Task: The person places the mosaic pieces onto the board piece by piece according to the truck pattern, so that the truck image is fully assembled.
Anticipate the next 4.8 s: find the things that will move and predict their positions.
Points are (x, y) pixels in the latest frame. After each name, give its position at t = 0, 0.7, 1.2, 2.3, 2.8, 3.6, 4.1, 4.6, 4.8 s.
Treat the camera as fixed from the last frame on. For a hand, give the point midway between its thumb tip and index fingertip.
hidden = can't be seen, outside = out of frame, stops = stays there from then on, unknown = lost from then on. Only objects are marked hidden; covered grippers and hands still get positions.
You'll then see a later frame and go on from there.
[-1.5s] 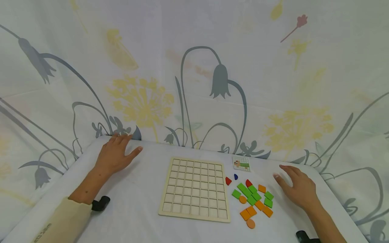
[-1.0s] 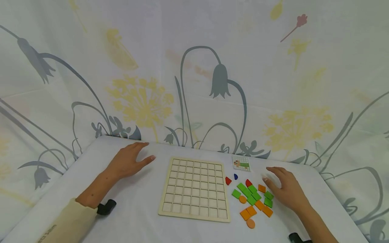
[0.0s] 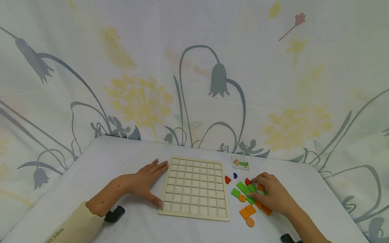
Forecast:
green square tile: (252, 188) (249, 190) (248, 190) (250, 194) (246, 190) (225, 194) (220, 189) stops
right hand: (249, 188) (249, 189) (246, 191) (248, 194) (244, 190) (226, 192) (221, 187) stops

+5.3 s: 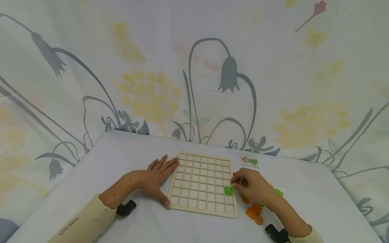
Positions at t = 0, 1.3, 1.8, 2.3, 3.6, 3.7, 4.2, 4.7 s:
green square tile: hidden (237, 183) (229, 182) stops
right hand: (233, 184) (238, 181) (232, 179) (230, 180) (246, 190) (246, 191) (247, 194) (247, 196)

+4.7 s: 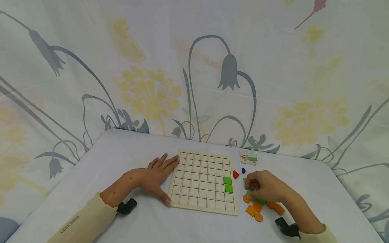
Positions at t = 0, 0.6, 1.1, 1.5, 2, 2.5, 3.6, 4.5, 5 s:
green square tile: (249, 192) (248, 192) (248, 192) (249, 191) (249, 190) (240, 182) (220, 187) stops
green square tile: (246, 180) (246, 180) (246, 180) (246, 180) (246, 180) hidden hidden (242, 181) (235, 175)
right hand: (247, 193) (247, 193) (249, 193) (250, 192) (250, 191) (240, 181) (236, 174) (245, 181) (237, 175)

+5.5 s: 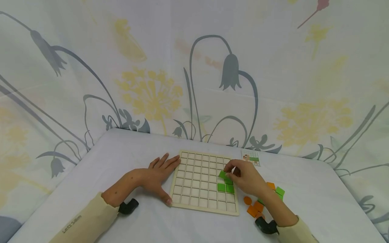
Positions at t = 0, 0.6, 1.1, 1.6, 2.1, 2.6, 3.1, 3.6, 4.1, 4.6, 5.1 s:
green square tile: (269, 195) (269, 195) (269, 195) (268, 195) (267, 194) (265, 193) (241, 178) (220, 177) (215, 176) stops
right hand: (227, 174) (226, 176) (250, 179) (266, 189) (267, 189) (265, 189) (241, 178) (221, 175) (216, 175) stops

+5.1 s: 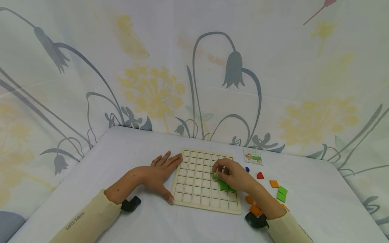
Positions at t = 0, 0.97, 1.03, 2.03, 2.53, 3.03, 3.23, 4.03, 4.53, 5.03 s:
green square tile: (283, 190) (283, 190) (283, 190) (283, 190) (282, 190) (280, 185) (267, 183) (217, 180) (215, 185) (215, 185)
right hand: (216, 173) (217, 173) (217, 172) (272, 181) (281, 187) (278, 184) (266, 181) (219, 178) (217, 182) (254, 183)

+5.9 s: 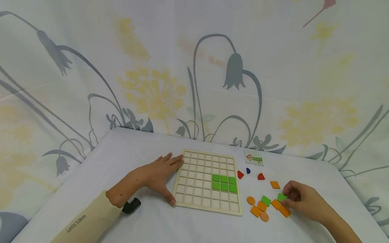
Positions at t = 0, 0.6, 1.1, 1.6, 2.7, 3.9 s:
green square tile: (282, 198) (251, 182) (216, 178) (208, 181) (207, 184) (207, 184)
green square tile: (266, 200) (266, 200) (266, 200) (266, 200) (266, 200) (232, 179)
right hand: (282, 197) (253, 180) (219, 177) (210, 179) (262, 195) (234, 177)

